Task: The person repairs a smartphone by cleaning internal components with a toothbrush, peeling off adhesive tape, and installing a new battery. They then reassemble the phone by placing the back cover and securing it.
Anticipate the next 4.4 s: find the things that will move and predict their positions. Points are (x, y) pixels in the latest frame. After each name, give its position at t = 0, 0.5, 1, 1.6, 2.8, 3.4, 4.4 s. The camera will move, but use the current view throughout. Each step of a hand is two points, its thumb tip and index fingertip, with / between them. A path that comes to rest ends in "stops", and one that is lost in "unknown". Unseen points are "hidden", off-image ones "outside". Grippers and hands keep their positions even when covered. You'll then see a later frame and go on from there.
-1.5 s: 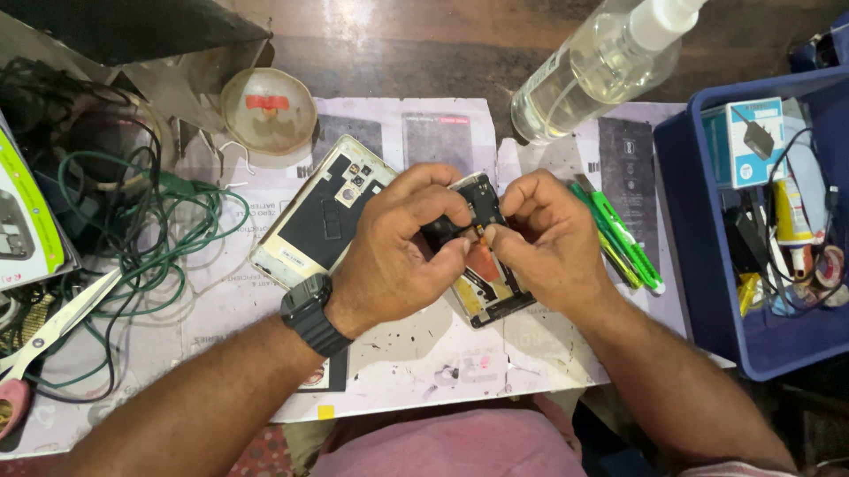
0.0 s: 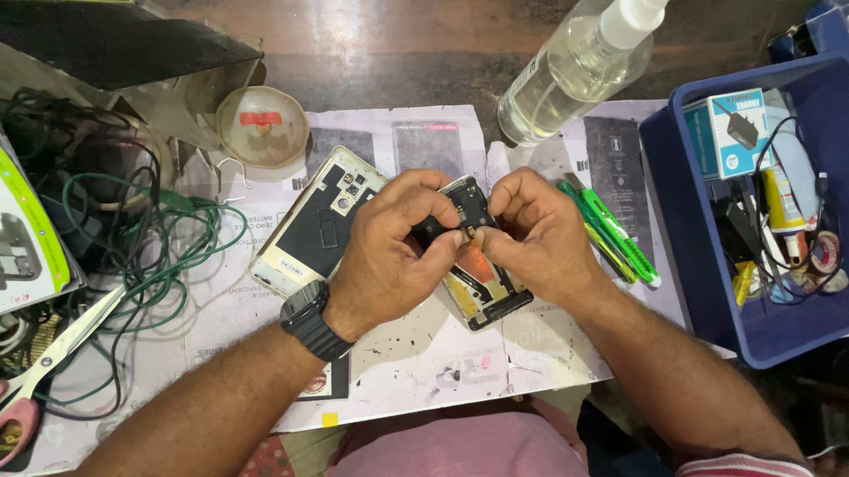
opened smartphone body: (472, 253) (475, 253) (473, 251) (475, 252) (474, 251) (473, 254) (489, 280)
right hand: (481, 236)/(493, 217) (485, 231)/(493, 214) (484, 229)/(491, 214) (486, 227)/(492, 216) (481, 230)/(489, 220) (482, 234)/(490, 222) (501, 236)/(498, 217)

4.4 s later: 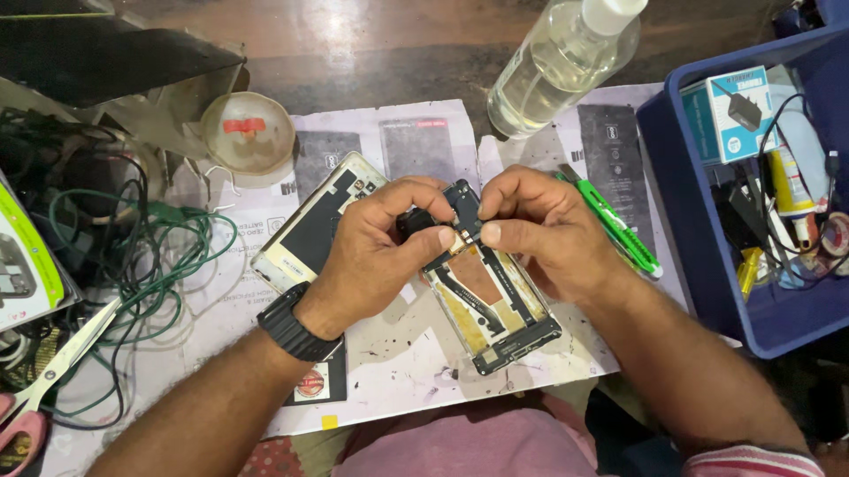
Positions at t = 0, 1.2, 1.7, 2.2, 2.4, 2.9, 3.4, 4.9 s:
opened smartphone body: (480, 278) (476, 263) stops

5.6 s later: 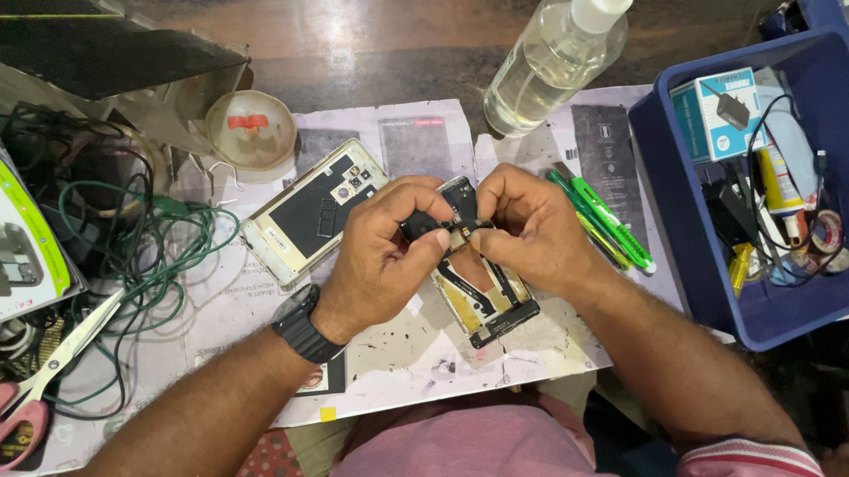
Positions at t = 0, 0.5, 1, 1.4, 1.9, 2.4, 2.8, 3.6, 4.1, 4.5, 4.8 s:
opened smartphone body: (471, 262) (472, 257) (471, 251) (470, 249) (477, 252) (481, 252) (490, 250) (483, 247) (480, 246) (481, 249) (482, 254)
left hand: (441, 236)/(444, 218) (444, 241)/(446, 212) (447, 237)/(449, 207) (446, 239)/(446, 208) (460, 234)/(456, 203) (463, 236)/(459, 207) (466, 234)/(463, 202) (462, 237)/(459, 206) (461, 234)/(461, 204) (461, 234)/(461, 204) (445, 224)/(460, 201)
right hand: (477, 239)/(483, 220) (481, 233)/(485, 193) (483, 236)/(466, 216) (480, 231)/(465, 213) (488, 226)/(469, 209) (487, 229)/(470, 214) (482, 227)/(471, 211) (488, 231)/(470, 212) (487, 228)/(468, 214) (488, 231)/(467, 212) (491, 234)/(466, 211)

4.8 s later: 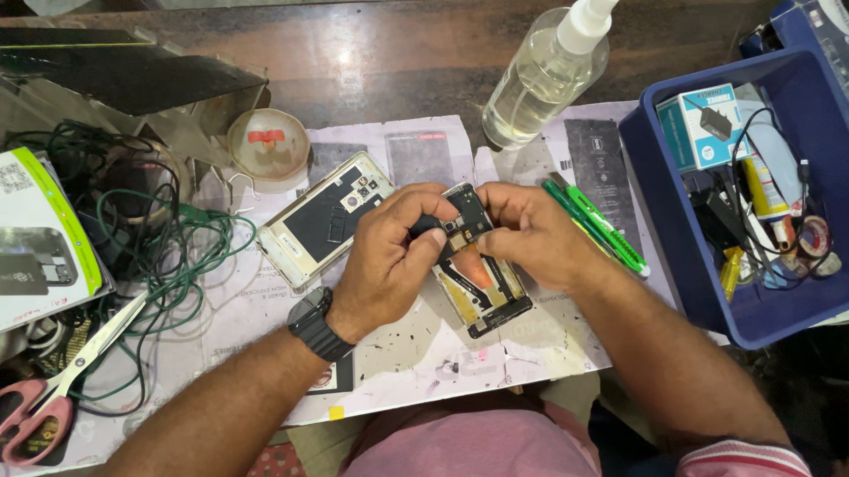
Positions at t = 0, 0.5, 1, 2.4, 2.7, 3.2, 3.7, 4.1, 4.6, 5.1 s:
opened smartphone body: (471, 261) (472, 257) (470, 258) (487, 256) (489, 264) (474, 265) stops
black Riviera phone battery: (326, 367) (326, 367) (326, 367) (326, 367) (326, 367) (326, 367) (326, 367) (368, 344) (540, 252) (569, 261)
left hand: (436, 234)/(448, 212) (425, 229)/(444, 202) (452, 241)/(430, 175) (315, 207)/(326, 188) (304, 197)/(306, 179) (304, 185)/(291, 180) (299, 191)/(293, 187) (315, 195)/(308, 187) (438, 336)/(442, 294) (470, 363)/(474, 297)
right hand: (481, 244)/(457, 223) (478, 242)/(458, 223) (487, 243)/(467, 221) (499, 246)/(504, 207) (491, 242)/(491, 216) (333, 400)/(326, 309) (322, 386)/(309, 315) (386, 363)/(372, 305) (564, 262)/(570, 232) (595, 264)/(599, 233)

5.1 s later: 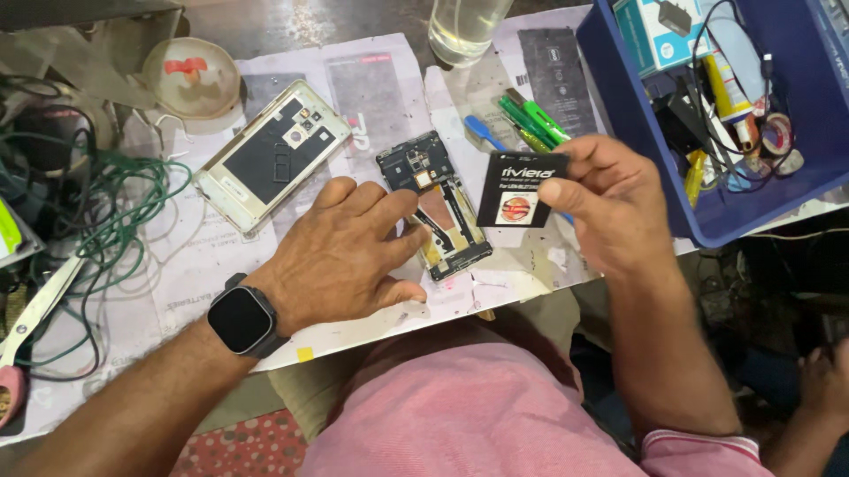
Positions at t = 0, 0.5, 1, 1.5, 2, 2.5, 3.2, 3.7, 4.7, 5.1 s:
opened smartphone body: (432, 204) (436, 201) (436, 203) (430, 207) (427, 213) (424, 213) (419, 196) (414, 202) (404, 161) (405, 173)
black Riviera phone battery: (523, 189) (543, 190) (486, 207) (445, 228) (443, 233) (440, 235) (434, 221) (432, 224) (411, 194) (410, 203)
left hand: (423, 303)/(424, 234) (473, 310)/(473, 211) (428, 250)/(425, 185) (424, 289)/(393, 248) (420, 296)/(393, 249) (416, 294)/(393, 249) (432, 286)/(386, 233) (428, 288)/(387, 238) (405, 179)/(430, 150) (399, 175)/(434, 147)
right hand: (548, 189)/(552, 155) (575, 186)/(576, 157) (512, 208)/(510, 180) (466, 215)/(468, 181) (459, 224)/(457, 190) (452, 227)/(454, 194) (437, 237)/(464, 184) (438, 236)/(462, 181) (449, 225)/(452, 178) (424, 229)/(440, 198)

